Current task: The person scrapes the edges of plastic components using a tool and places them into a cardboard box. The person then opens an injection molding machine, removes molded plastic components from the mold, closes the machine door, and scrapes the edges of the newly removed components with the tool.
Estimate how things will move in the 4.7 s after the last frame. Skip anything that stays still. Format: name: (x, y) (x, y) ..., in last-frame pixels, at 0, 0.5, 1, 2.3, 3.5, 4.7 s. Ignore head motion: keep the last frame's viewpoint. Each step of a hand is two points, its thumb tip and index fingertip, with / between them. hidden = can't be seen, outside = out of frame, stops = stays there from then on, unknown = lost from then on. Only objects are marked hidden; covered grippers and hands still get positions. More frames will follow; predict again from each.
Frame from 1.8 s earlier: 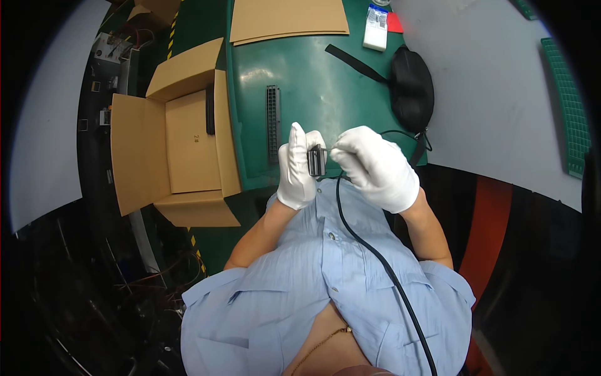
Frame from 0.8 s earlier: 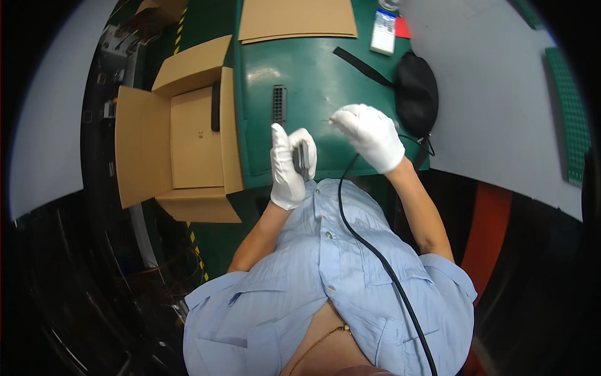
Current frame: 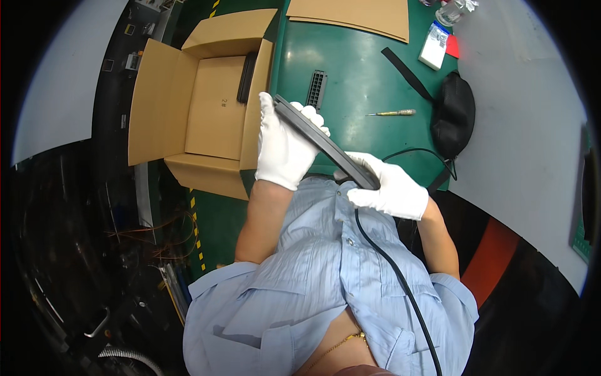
black plastic grille strip: (326, 143) (381, 156) (408, 170) (415, 183) (397, 155) (339, 142)
black plastic grille strip: (316, 93) (316, 93) (316, 93) (316, 93) (377, 131) (346, 130)
left hand: (263, 91)/(291, 118) (312, 92)/(342, 99) (303, 85)/(340, 90) (293, 97)/(330, 90) (333, 130)/(351, 114) (348, 111)/(345, 108)
right hand: (350, 195)/(346, 155) (366, 200)/(369, 173) (367, 206)/(373, 171) (378, 204)/(396, 159) (399, 135)/(369, 152) (365, 167)/(370, 129)

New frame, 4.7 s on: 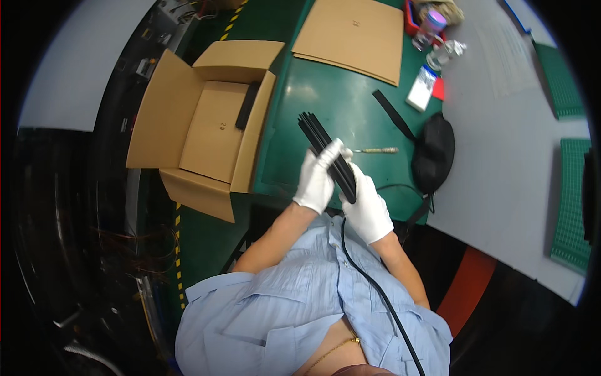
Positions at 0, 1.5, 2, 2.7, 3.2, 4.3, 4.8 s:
black plastic grille strip: (324, 158) (231, 89) (233, 89) (235, 90) (238, 90) hidden hidden
black plastic grille strip: (332, 155) (237, 93) (238, 91) (239, 91) (241, 90) hidden hidden
left hand: (336, 142)/(334, 141) (247, 110)/(238, 99) (256, 101)/(244, 95) (261, 100)/(239, 96) unknown
right hand: (346, 195)/(354, 161) (321, 184)/(321, 158) (318, 182)/(318, 164) (336, 185)/(341, 170) (344, 197)/(349, 184) (413, 315)/(424, 323) outside

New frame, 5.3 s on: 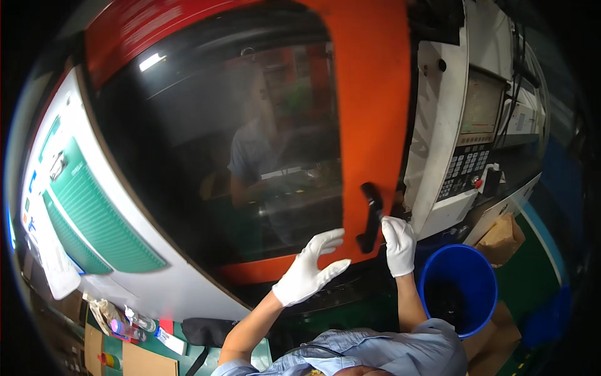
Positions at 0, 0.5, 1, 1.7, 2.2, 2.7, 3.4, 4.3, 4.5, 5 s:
orange sliding machine door with window: (249, 146) (148, 169) (104, 199) (138, 168) (168, 193) (126, 180) (116, 220) (109, 232) (142, 181) (295, 141)
black plastic grille strip: hidden (282, 96) (282, 96) (282, 96) (282, 96) (282, 96) (282, 96) (296, 90) (316, 88) (466, 203)
black plastic grille strip: hidden hidden hidden hidden hidden hidden (297, 104) (305, 107) (323, 113) (469, 236)
left hand: (348, 264)/(342, 234) (279, 229)/(277, 240) (256, 237)/(261, 249) (260, 234)/(259, 241) (253, 221)/(253, 239) (256, 240)/(252, 247) (257, 241)/(253, 254) (248, 263)/(245, 273) (277, 239)/(280, 251) (405, 220)/(400, 227)
right hand: (386, 224)/(386, 220) (298, 103)/(295, 109) (284, 94)/(283, 96) (326, 78)/(321, 77) (455, 261)/(472, 254) (290, 102)/(291, 99) (296, 78)/(297, 78) (288, 79)/(290, 77) (306, 77)/(309, 76) (487, 183)/(486, 174)

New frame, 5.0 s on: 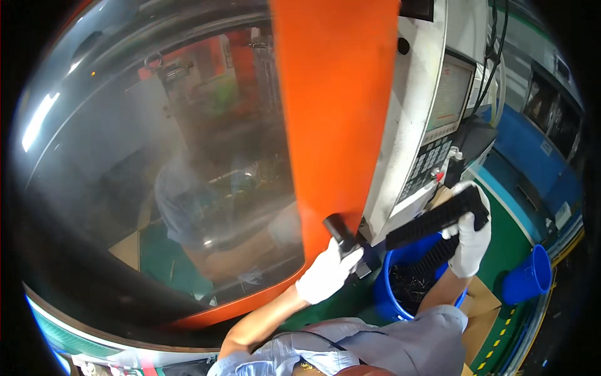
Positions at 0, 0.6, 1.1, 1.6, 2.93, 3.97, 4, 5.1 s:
orange sliding machine door with window: (207, 169) (243, 182) (235, 237) stops
black plastic grille strip: (434, 220) (449, 246) (255, 344) outside outside outside outside outside
black plastic grille strip: (439, 255) (458, 270) (279, 306) outside outside stops
left hand: (359, 251)/(353, 255) (413, 217)/(394, 209) (296, 356)/(249, 310) outside outside outside outside outside
right hand: (469, 215)/(461, 187) (484, 241)/(476, 209) (269, 347)/(250, 309) outside outside outside outside outside

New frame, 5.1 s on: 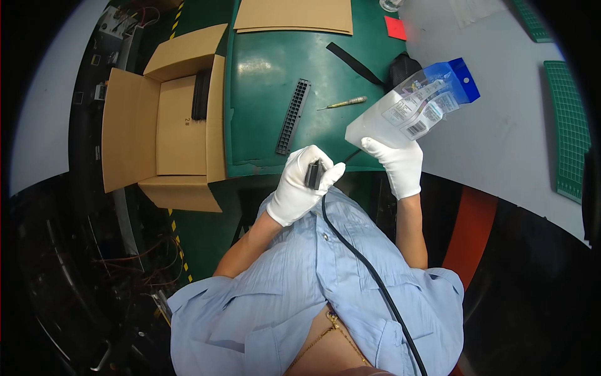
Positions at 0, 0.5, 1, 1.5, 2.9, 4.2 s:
small yellow-handled scraping tool: (343, 103) (343, 103) (343, 103) (349, 105) (344, 177) (319, 213)
black plastic grille strip: (314, 175) (349, 174) (276, 157) (284, 153) (290, 144) (300, 162)
white sponge in blue-topped plastic packet: (411, 106) (401, 111) (381, 37) (373, 38) stops
left hand: (342, 167)/(331, 171) (401, 262)/(385, 248) (307, 146)/(293, 145) (313, 147)/(293, 143) (261, 150)/(241, 134) (306, 142)/(318, 141)
right hand: (365, 140)/(380, 122) (366, 146)/(374, 128) (380, 51)/(392, 51) (347, 113)/(346, 104) (309, 176)/(322, 167) (329, 213)/(323, 208)

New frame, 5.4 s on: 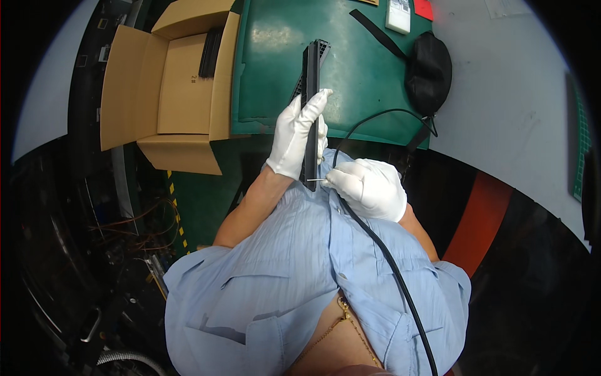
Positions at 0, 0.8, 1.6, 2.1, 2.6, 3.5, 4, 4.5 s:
small yellow-handled scraping tool: (330, 180) (328, 180) (362, 102) (372, 86) (351, 132) (354, 168) (358, 151) (337, 163)
black plastic grille strip: (311, 115) (311, 128) (326, 138) (328, 139) (320, 113) (335, 156) (347, 148) (292, 92)
left hand: (321, 94)/(332, 97) (294, 105)/(326, 128) (307, 122)/(333, 156) (310, 125)/(335, 158) (292, 69)/(337, 102) (313, 109)/(332, 158) (364, 159)/(368, 107) (296, 63)/(310, 62)
right hand: (340, 189)/(333, 185) (338, 182)/(332, 178) (359, 100)/(367, 99) (369, 83)/(373, 83) (327, 144)/(334, 84) (363, 174)/(362, 166) (336, 160)/(352, 161) (311, 175)/(325, 139)

